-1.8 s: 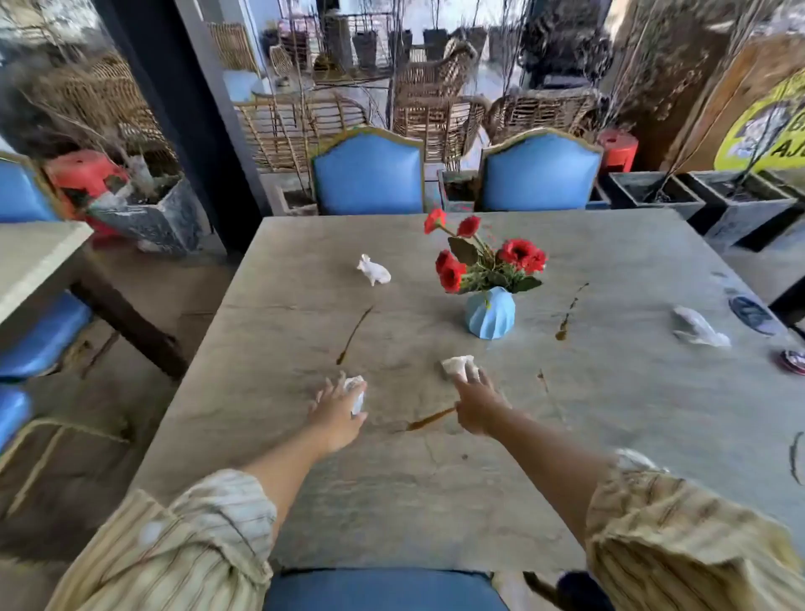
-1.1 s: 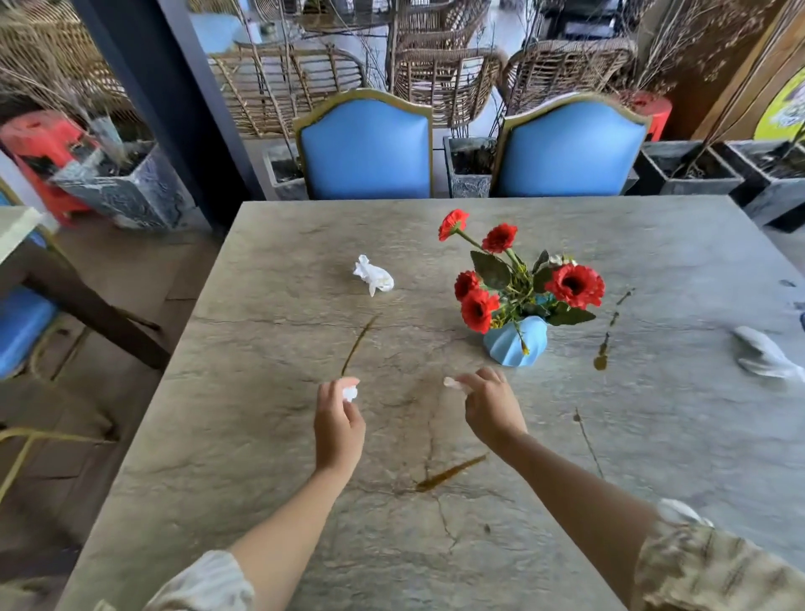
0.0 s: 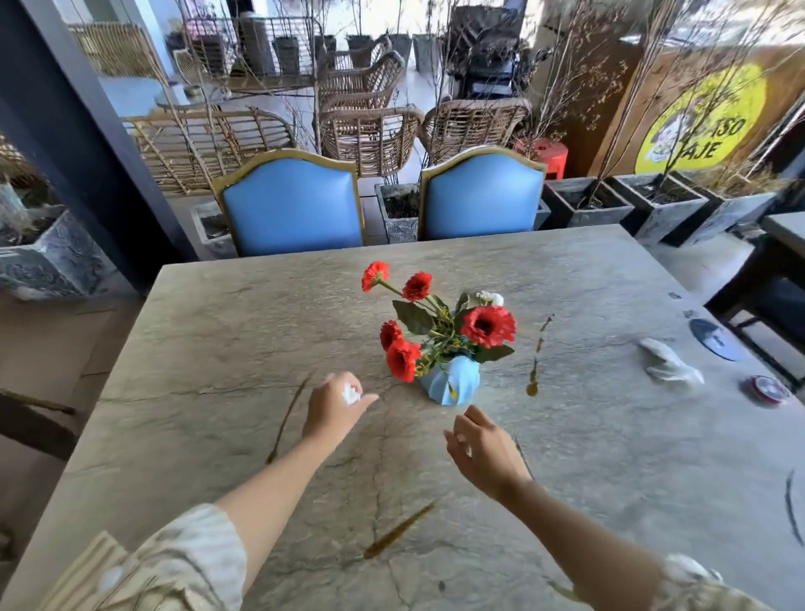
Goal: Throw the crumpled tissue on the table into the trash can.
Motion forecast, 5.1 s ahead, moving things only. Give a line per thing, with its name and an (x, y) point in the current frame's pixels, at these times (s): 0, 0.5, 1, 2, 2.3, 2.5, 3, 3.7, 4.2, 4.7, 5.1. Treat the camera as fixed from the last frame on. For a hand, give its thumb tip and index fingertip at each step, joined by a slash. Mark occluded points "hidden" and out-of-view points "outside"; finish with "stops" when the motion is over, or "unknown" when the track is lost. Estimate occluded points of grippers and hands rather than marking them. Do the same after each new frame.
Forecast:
crumpled white tissue: (351, 393) (508, 450) (603, 392) hidden hidden hidden hidden hidden hidden hidden hidden
crumpled white tissue: (669, 363) (669, 363) (664, 359) (610, 338) hidden hidden hidden hidden hidden hidden outside
crumpled white tissue: (489, 299) (489, 299) (489, 299) (497, 308) (523, 325) (567, 340) (711, 376) outside outside outside outside
left hand: (374, 402)/(360, 396) (513, 456)/(522, 438) (624, 378)/(606, 393) (501, 312)/(492, 295) (522, 333)/(526, 325) (577, 341)/(570, 340) (749, 382)/(712, 382) outside outside unknown
right hand: (446, 434)/(460, 445) (600, 439)/(609, 439) (714, 392)/(690, 355) (608, 335)/(614, 317) (646, 346)/(630, 337) (653, 357)/(641, 350) (797, 368)/outside outside outside outside outside

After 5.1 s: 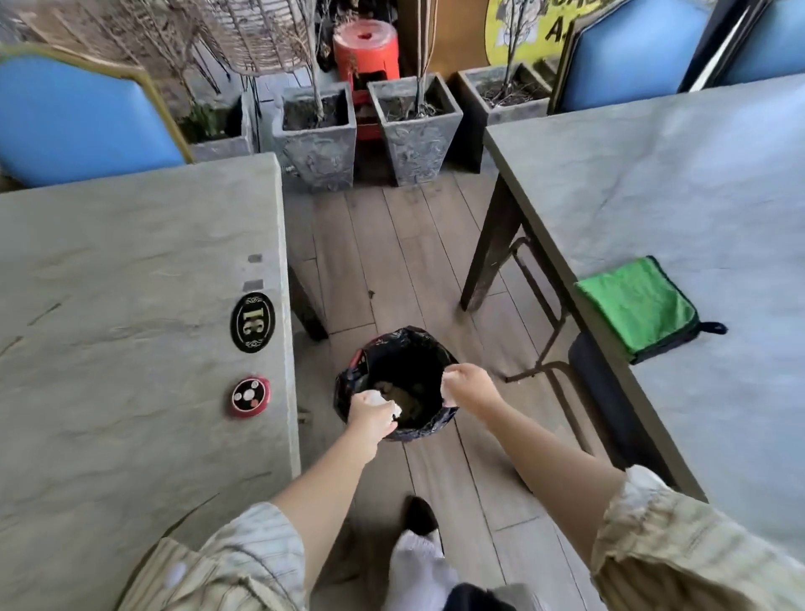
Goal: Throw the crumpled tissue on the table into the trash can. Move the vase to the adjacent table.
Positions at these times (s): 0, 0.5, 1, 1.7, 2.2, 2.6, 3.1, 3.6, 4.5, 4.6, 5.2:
crumpled white tissue: (448, 389) (425, 368) hidden hidden hidden hidden hidden hidden hidden hidden hidden
crumpled white tissue: (385, 404) (388, 384) hidden hidden hidden hidden hidden hidden hidden hidden hidden
left hand: (393, 409)/(388, 398) (383, 385)/(370, 393) (415, 382)/(413, 379) (365, 493)/(332, 470) outside outside outside outside outside outside outside
right hand: (452, 384)/(440, 386) (440, 382)/(437, 371) (489, 362)/(476, 363) (443, 430)/(416, 379) outside outside outside outside outside outside outside

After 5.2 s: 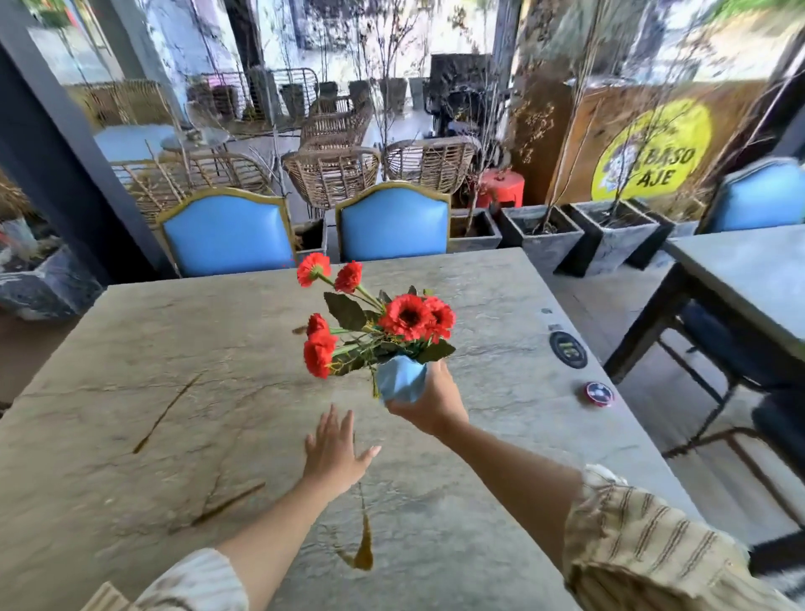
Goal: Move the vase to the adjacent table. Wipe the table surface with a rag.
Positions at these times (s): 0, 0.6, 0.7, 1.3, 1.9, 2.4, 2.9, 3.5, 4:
blue vase with red flowers: (401, 377) outside outside outside outside outside stops
left hand: (385, 445)/(355, 406) (766, 540)/(693, 461) outside/(768, 477) outside outside/(769, 320) outside/(776, 338) outside/(791, 352) outside outside
right hand: (394, 407)/(424, 378) outside outside outside outside outside outside outside outside

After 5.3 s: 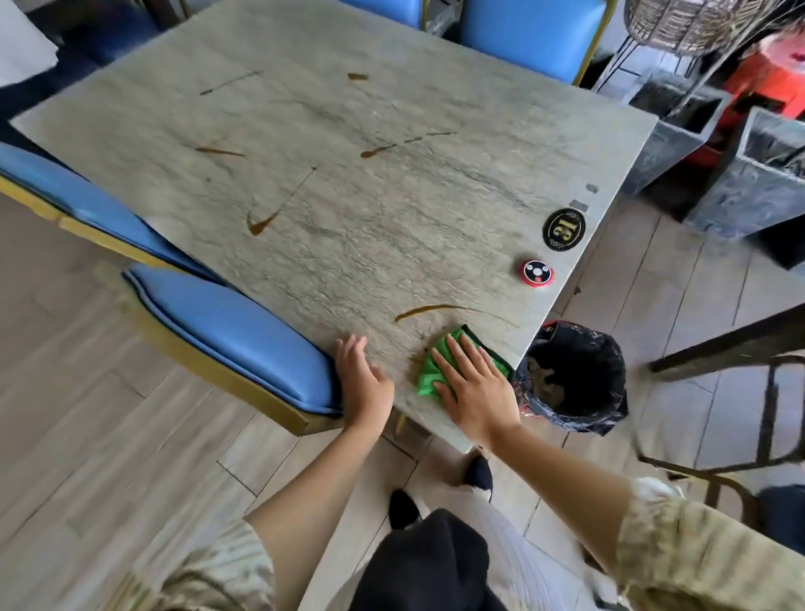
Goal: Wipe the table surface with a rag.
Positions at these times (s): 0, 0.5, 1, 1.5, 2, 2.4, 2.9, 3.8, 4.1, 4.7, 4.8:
green rag with black trim: (458, 363) (443, 366) (446, 385) (478, 301) (475, 287) (478, 302) (450, 304) (450, 321) (424, 281) (410, 276) (442, 280)
left hand: (367, 366)/(360, 337) (366, 363)/(356, 334) (367, 355)/(361, 329) (369, 346)/(361, 323) (371, 341)/(363, 316) (380, 327)/(363, 299) (360, 291)/(361, 258) (331, 281)/(344, 246) (330, 280)/(343, 245) (330, 272)/(344, 244) (330, 273)/(344, 244)
right hand: (438, 383)/(440, 354) (437, 389)/(427, 357) (435, 411)/(421, 378) (455, 314)/(458, 289) (460, 289)/(459, 264) (472, 314)/(463, 292) (437, 312)/(438, 289) (419, 315)/(433, 299) (399, 277)/(415, 262) (385, 275)/(401, 257) (412, 276)/(428, 262)

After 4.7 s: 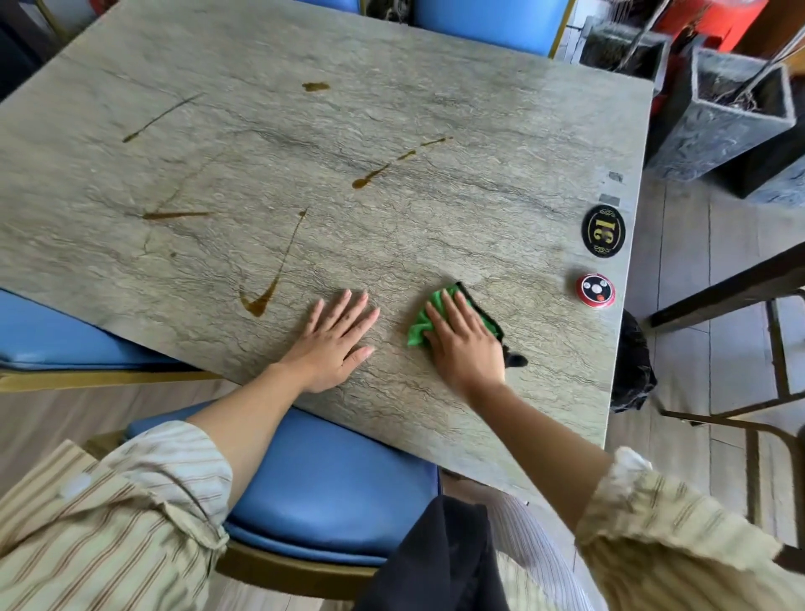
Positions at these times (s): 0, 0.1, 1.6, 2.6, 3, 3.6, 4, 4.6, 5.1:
green rag with black trim: (453, 320) (491, 318) (375, 320) (304, 359) (266, 261) (290, 330) (283, 300) (397, 239) (301, 220)
left hand: (370, 345)/(375, 305) (370, 346)/(375, 305) (273, 302)/(284, 271) (190, 281)/(191, 263) (183, 281)/(189, 263) (185, 281)/(192, 264) (188, 288)/(199, 269) (251, 248)/(261, 230) (250, 248)/(250, 219)
right hand: (435, 333)/(443, 304) (467, 327)/(475, 303) (357, 340)/(359, 306) (277, 381)/(266, 354) (250, 273)/(251, 247) (273, 339)/(265, 316) (261, 323)/(259, 302) (369, 239)/(378, 224) (276, 229)/(279, 213)

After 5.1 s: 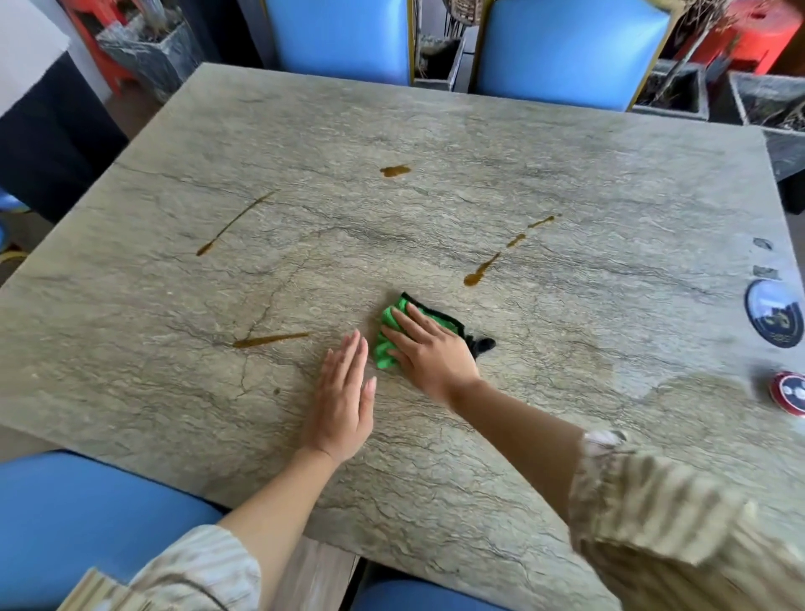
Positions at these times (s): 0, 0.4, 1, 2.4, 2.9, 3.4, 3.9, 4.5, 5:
green rag with black trim: (418, 333) (479, 345) (641, 340) (657, 370) (700, 355) (744, 323) (703, 262) (723, 248) (748, 248)
left hand: (369, 377)/(362, 341) (374, 378)/(374, 348) (508, 361)/(495, 330) (711, 378)/(693, 341) (751, 378)/(755, 357) (775, 350)/(799, 347) (748, 267)/(751, 253) (761, 256)/(766, 245) (789, 259)/(790, 255)
right hand: (393, 349)/(388, 325) (455, 361)/(447, 337) (612, 340)/(610, 320) outside outside outside outside outside/(788, 280) outside/(794, 274)

